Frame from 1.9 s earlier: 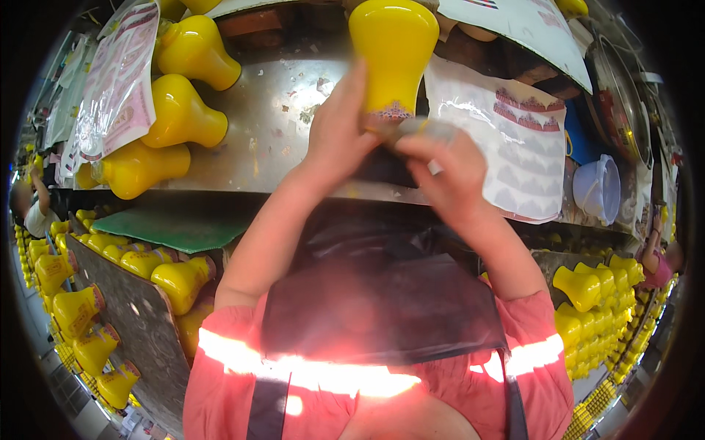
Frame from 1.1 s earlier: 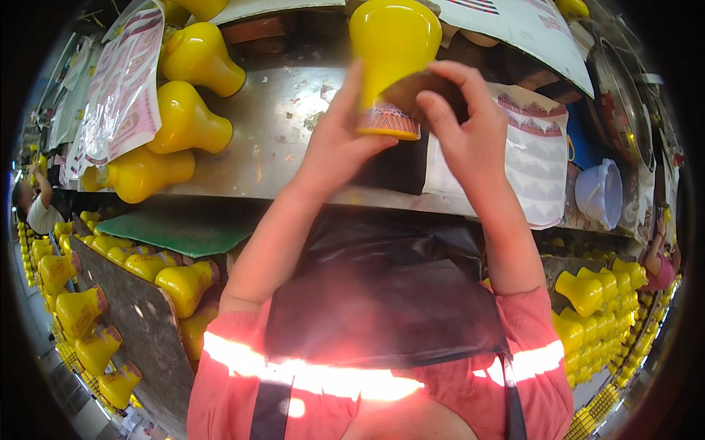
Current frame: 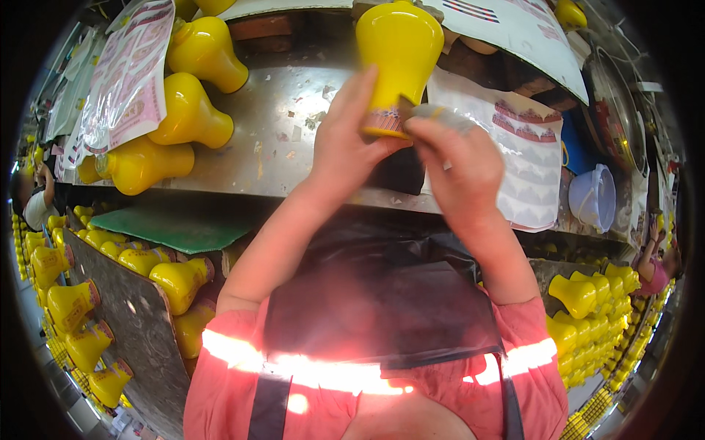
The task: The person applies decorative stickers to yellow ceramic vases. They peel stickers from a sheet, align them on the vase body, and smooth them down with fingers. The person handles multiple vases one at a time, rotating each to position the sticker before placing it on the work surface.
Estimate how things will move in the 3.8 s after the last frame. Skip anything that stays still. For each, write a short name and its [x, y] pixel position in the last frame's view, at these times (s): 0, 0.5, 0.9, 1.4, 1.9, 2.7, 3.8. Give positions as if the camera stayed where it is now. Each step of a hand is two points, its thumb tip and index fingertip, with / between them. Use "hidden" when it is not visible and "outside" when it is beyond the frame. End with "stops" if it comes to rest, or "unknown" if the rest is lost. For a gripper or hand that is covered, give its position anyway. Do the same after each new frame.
flat brown scraper: [412, 113] [413, 118] [423, 105] [439, 88] [433, 81] [380, 139] [442, 113]
left hand: [393, 135]/[374, 70] [392, 133]/[376, 66] [395, 137]/[371, 64] [390, 122]/[364, 66] [397, 123]/[375, 66] [375, 140]/[367, 81] [414, 79]/[358, 32]
right hand: [425, 140]/[418, 126] [417, 125]/[422, 103] [424, 102]/[428, 74] [438, 90]/[446, 62] [433, 86]/[441, 62] [392, 160]/[373, 145] [436, 68]/[441, 39]

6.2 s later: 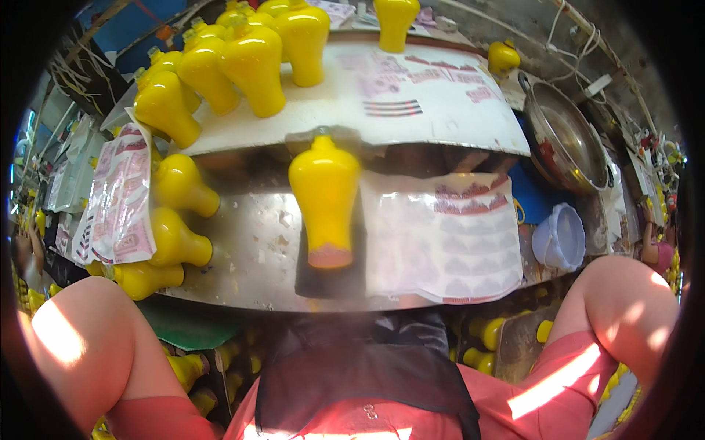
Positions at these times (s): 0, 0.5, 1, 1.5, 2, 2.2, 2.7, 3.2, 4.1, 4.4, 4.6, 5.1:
flat brown scraper: hidden hidden hidden [490, 148] [497, 171] [499, 163] [485, 218] [409, 250] [394, 271] [396, 274] [398, 276] [415, 270]
translucent calligraphy sticker: [479, 95] [479, 95] [479, 95] [479, 95] [484, 118] [482, 119] [428, 141] [368, 216] [347, 229] [350, 230] stops

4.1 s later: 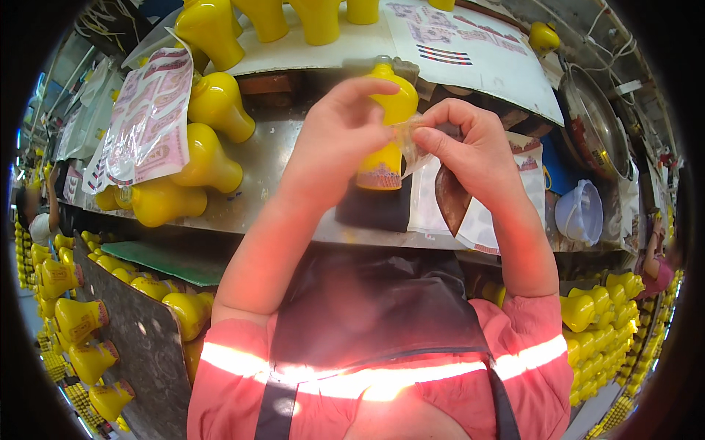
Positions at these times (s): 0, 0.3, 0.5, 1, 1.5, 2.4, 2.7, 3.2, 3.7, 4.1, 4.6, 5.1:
flat brown scraper: [453, 196] [453, 200] [455, 202] [473, 196] [543, 162] [594, 134] [504, 172] [428, 144] [416, 148] [436, 146] [431, 162] [429, 195]
translucent calligraphy sticker: [410, 148] [412, 151] [414, 149] [419, 150] [518, 117] [583, 100] [456, 135] [389, 113] [389, 106] [389, 109] [388, 117] [388, 119]
left hand: [397, 124]/[391, 92] [404, 135]/[402, 127] [392, 120]/[387, 113] [412, 137]/[405, 128] [379, 128]/[349, 93] [387, 135]/[365, 98] [381, 124]/[356, 95] [392, 148]/[346, 97] [390, 145]/[345, 93] [386, 140]/[347, 84] [377, 129]/[351, 80] [368, 147]/[341, 102]
right hand: [416, 134]/[419, 132] [417, 137]/[420, 133] [420, 138]/[422, 135] [436, 128]/[425, 105] [624, 113]/[622, 111] [595, 91]/[592, 83] [485, 121]/[480, 116] [397, 93]/[396, 90] [398, 105]/[388, 85] [407, 98]/[394, 74] [406, 113]/[406, 77] [402, 149]/[425, 103]

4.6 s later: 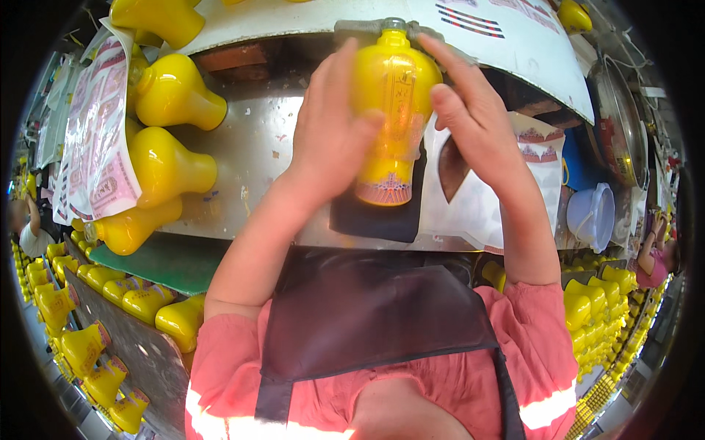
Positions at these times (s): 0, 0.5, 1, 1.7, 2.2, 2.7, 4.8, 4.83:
flat brown scraper: [453, 168] [442, 199] [436, 197] [427, 199] [445, 174] [433, 162] [430, 193] [430, 191]
left hand: [382, 119]/[346, 50] [370, 141]/[333, 76] [378, 137]/[333, 66] [386, 136]/[338, 67] [391, 142]/[334, 65] [398, 145]/[344, 69] [369, 142]/[337, 86] [370, 143]/[336, 86]
right hand: [425, 101]/[425, 49] [414, 143]/[443, 79] [415, 139]/[442, 79] [402, 145]/[442, 75] [415, 106]/[430, 64] [408, 92]/[419, 49] [407, 148]/[417, 99] [406, 149]/[416, 100]

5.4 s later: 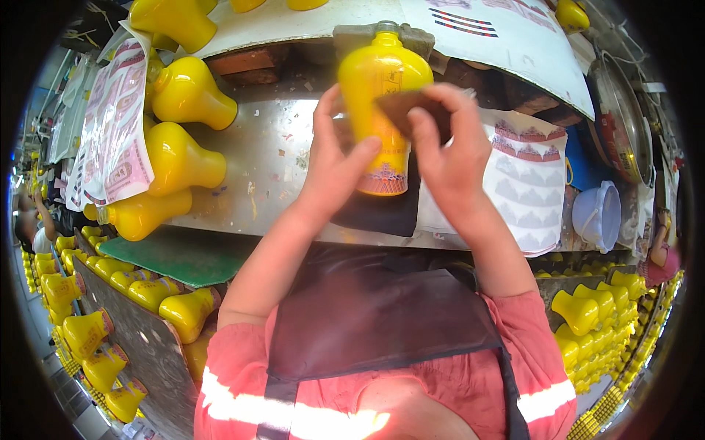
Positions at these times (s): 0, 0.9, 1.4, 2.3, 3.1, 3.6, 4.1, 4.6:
flat brown scraper: [410, 112] [426, 140] [434, 135] [440, 159] [453, 177] [435, 43] [414, 155] [425, 155]
left hand: [375, 142]/[339, 87] [376, 56]/[374, 55] [377, 54]/[375, 50] [397, 98]/[397, 57] [390, 97]/[388, 52] [394, 86]/[375, 36] [359, 55]/[369, 48] [369, 66]/[367, 51]
right hand: [416, 103]/[430, 76] [396, 69]/[404, 54] [409, 58]/[401, 49] [410, 96]/[418, 45] [433, 113]/[439, 84] [432, 44]/[437, 19] [423, 171]/[428, 175] [416, 169]/[423, 161]

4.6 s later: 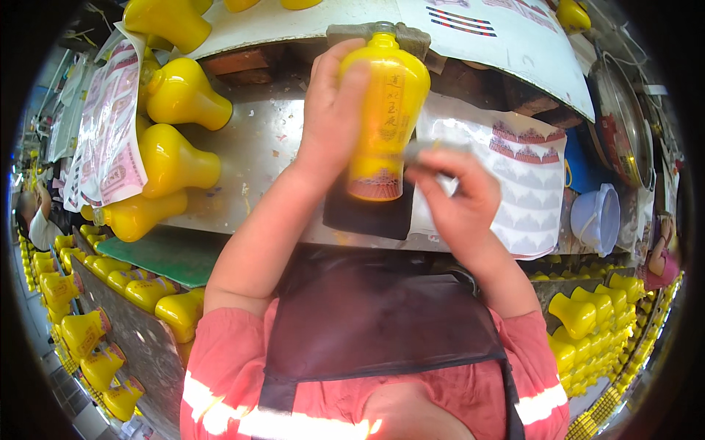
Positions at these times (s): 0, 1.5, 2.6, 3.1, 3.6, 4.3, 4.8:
flat brown scraper: [419, 157] [422, 167] [380, 141] [391, 64] [403, 46] [364, 161] [412, 158]
translucent calligraphy sticker: [391, 108] [393, 108] [402, 99] [393, 113] [395, 112] [389, 106] [379, 110]
left hand: [363, 66]/[361, 50] [371, 66]/[371, 56] [357, 47]/[374, 44] [351, 58]/[368, 46] [400, 75]/[372, 40] [376, 52]/[375, 44] [367, 64]/[373, 49]
right hand: [410, 171]/[416, 163] [391, 106]/[404, 51] [373, 188]/[357, 173] [406, 51]/[396, 32] [412, 34]/[406, 13] [373, 197]/[360, 188] [423, 176]/[424, 169]

